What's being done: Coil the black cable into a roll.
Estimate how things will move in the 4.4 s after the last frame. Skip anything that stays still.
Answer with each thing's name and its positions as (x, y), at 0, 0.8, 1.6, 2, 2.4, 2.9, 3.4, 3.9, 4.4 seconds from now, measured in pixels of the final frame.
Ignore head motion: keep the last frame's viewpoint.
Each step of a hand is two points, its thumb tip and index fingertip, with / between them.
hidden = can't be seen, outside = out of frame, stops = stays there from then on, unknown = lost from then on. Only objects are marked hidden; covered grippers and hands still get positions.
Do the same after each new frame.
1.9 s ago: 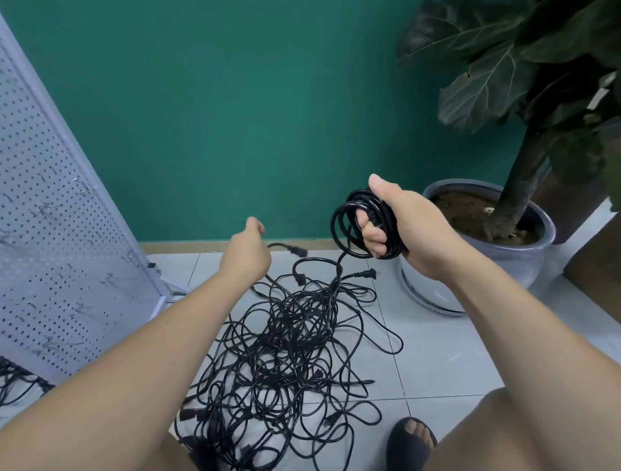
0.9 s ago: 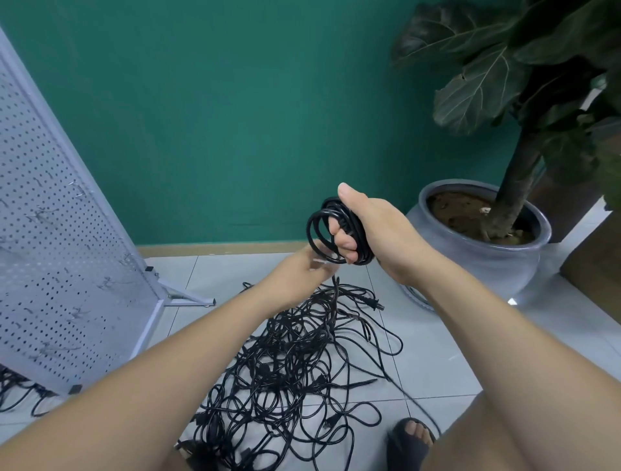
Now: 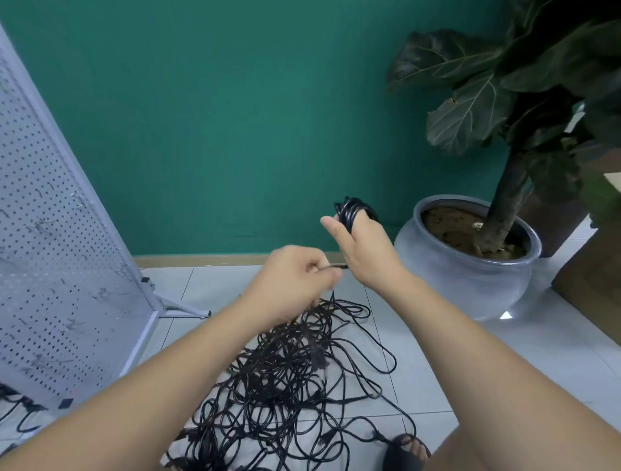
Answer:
black power cable: (354, 216) (329, 269) (354, 242) (367, 241) (370, 235) (358, 236) (361, 244) (382, 255) (388, 241)
left hand: (339, 270)/(323, 286) (302, 273)/(295, 275) (316, 284)/(321, 276) (324, 284)/(326, 286) (303, 295)/(298, 290) (318, 305)/(325, 278) (346, 268)/(353, 256) (269, 231)/(276, 239) (212, 277)/(213, 285)
right hand: (327, 219)/(343, 235) (315, 241)/(327, 267) (345, 218)/(351, 241) (360, 217)/(365, 239) (365, 211)/(369, 233) (351, 212)/(356, 236) (354, 230)/(363, 250) (378, 236)/(385, 256) (390, 219)/(391, 239)

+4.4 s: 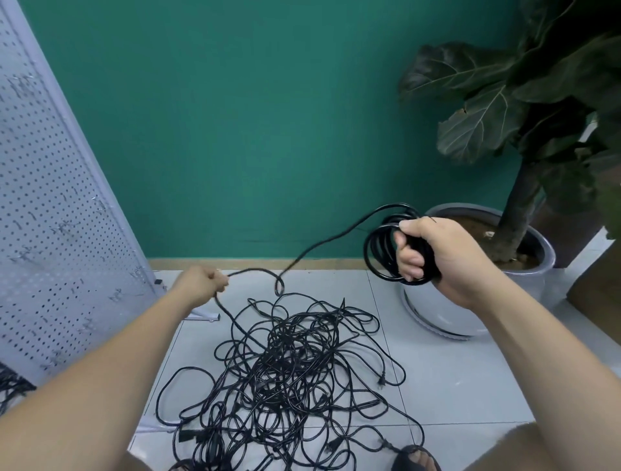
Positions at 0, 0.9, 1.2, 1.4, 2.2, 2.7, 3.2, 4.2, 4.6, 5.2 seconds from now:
black power cable: (398, 249) (388, 233) (390, 231) (383, 233) (383, 213) (349, 259) (337, 295) (390, 214) (329, 296) (353, 242)
left hand: (224, 281)/(225, 289) (301, 293)/(309, 305) (273, 301)/(283, 293) (277, 298)/(279, 293) (372, 300)/(373, 326) (339, 258)/(323, 277) (318, 244)/(324, 251) (375, 305)/(357, 324) (323, 259)/(303, 267) (334, 265)/(345, 304)
right hand: (400, 227)/(401, 247) (400, 209)/(398, 228) (402, 207)/(400, 224) (394, 207)/(392, 226) (348, 217)/(359, 224) (336, 239)/(346, 280) (323, 259)/(336, 297) (360, 212)/(389, 237) (322, 247)/(322, 306) (366, 197)/(349, 241)

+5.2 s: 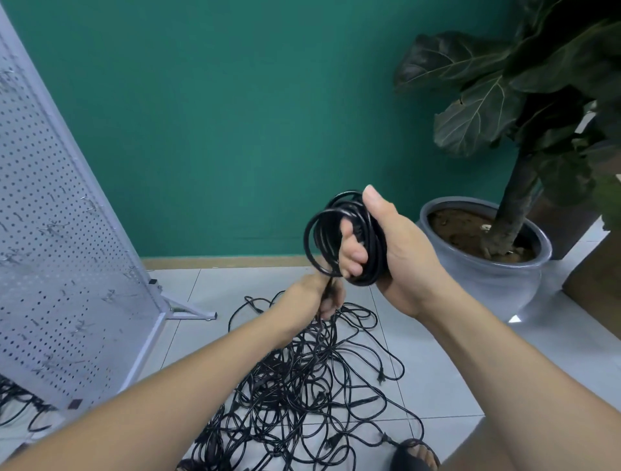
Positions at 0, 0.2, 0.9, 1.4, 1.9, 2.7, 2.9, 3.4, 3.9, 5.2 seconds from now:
black power cable: (349, 238) (371, 214) (337, 268) (315, 304) (355, 223) (348, 245) (332, 294) (334, 265) (374, 212) (325, 257)
left hand: (330, 261)/(342, 301) (356, 285)/(358, 325) (330, 263)/(313, 274) (307, 212)/(298, 262) (344, 268)/(350, 312) (341, 275)/(327, 295) (326, 262)/(307, 273) (322, 249)/(316, 265) (378, 308)/(363, 335) (317, 260)/(317, 272)
right hand: (362, 191)/(345, 236) (370, 182)/(365, 211) (319, 240)/(339, 282) (292, 280)/(310, 304) (344, 211)/(362, 242) (332, 235)/(357, 266) (316, 245)/(328, 300) (344, 207)/(323, 272) (368, 188)/(365, 214) (348, 201)/(315, 270)

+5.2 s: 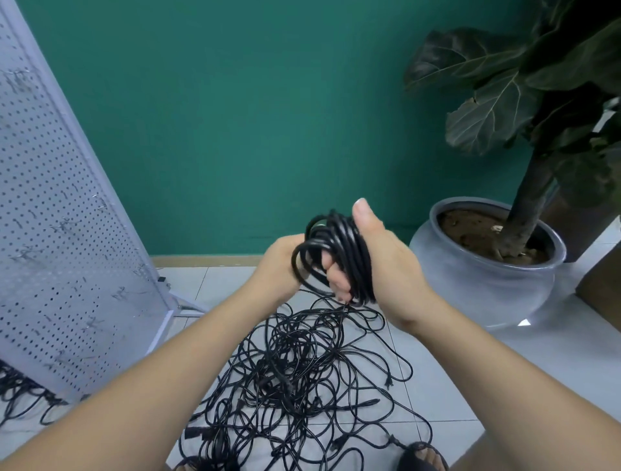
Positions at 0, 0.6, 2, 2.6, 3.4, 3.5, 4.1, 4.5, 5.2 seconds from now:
black power cable: (336, 257) (384, 223) (385, 217) (373, 270) (338, 289) (343, 280) (370, 246) (360, 248) (355, 240)
left hand: (328, 260)/(328, 272) (394, 322)/(370, 346) (381, 297)/(377, 327) (362, 285)/(355, 300) (328, 238)/(324, 259) (334, 264)/(336, 270) (341, 255)/(341, 243) (311, 248)/(318, 249) (329, 257)/(331, 254)
right hand: (361, 201)/(327, 270) (398, 188)/(381, 244) (411, 174)/(376, 222) (363, 237)/(374, 284) (338, 236)/(324, 296) (347, 228)/(330, 287) (369, 222)/(367, 244) (354, 227)/(359, 249) (344, 244)/(350, 261)

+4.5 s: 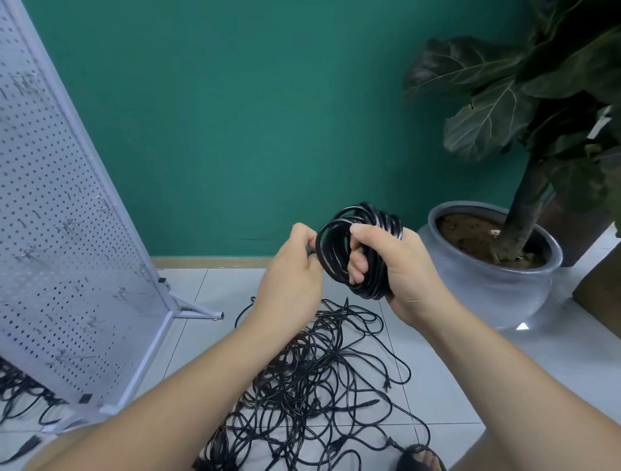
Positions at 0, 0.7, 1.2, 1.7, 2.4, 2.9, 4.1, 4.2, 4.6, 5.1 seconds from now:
black power cable: (359, 250) (354, 242) (367, 255) (355, 269) (345, 272) (333, 265) (334, 257) (331, 258) (338, 265) (363, 265)
left hand: (311, 249)/(318, 250) (328, 258)/(331, 255) (341, 268)/(328, 251) (347, 292)/(358, 257) (342, 293)/(341, 255) (328, 271)/(329, 245) (318, 256)/(331, 231) (314, 257)/(328, 233) (329, 274)/(342, 245) (334, 299)/(353, 266)
right hand: (353, 230)/(358, 251) (344, 246)/(349, 263) (361, 244)/(366, 257) (347, 258)/(367, 288) (332, 269)/(328, 259) (329, 293)/(325, 256) (331, 262)/(348, 251) (328, 264)/(344, 253) (339, 267)/(344, 257) (361, 254)/(354, 254)

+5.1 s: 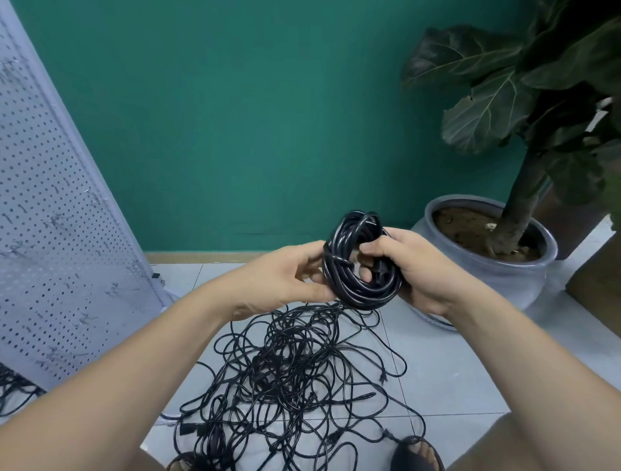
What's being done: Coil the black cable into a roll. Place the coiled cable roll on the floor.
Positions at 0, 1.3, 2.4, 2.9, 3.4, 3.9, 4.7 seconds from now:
black power cable: (362, 260) (343, 259) (201, 340) (187, 337) (178, 335) (171, 333) (171, 333)
left hand: (331, 294)/(351, 260) (293, 268)/(298, 268) (178, 342)/(177, 350) (175, 326)/(174, 338) (168, 342)/(159, 342) (241, 338)/(243, 338) (347, 358)/(350, 357)
right hand: (359, 248)/(352, 248) (354, 253)/(355, 258) (192, 319)/(200, 314) (180, 325)/(189, 318) (196, 326)/(193, 322) (261, 318)/(258, 320) (385, 380)/(391, 385)

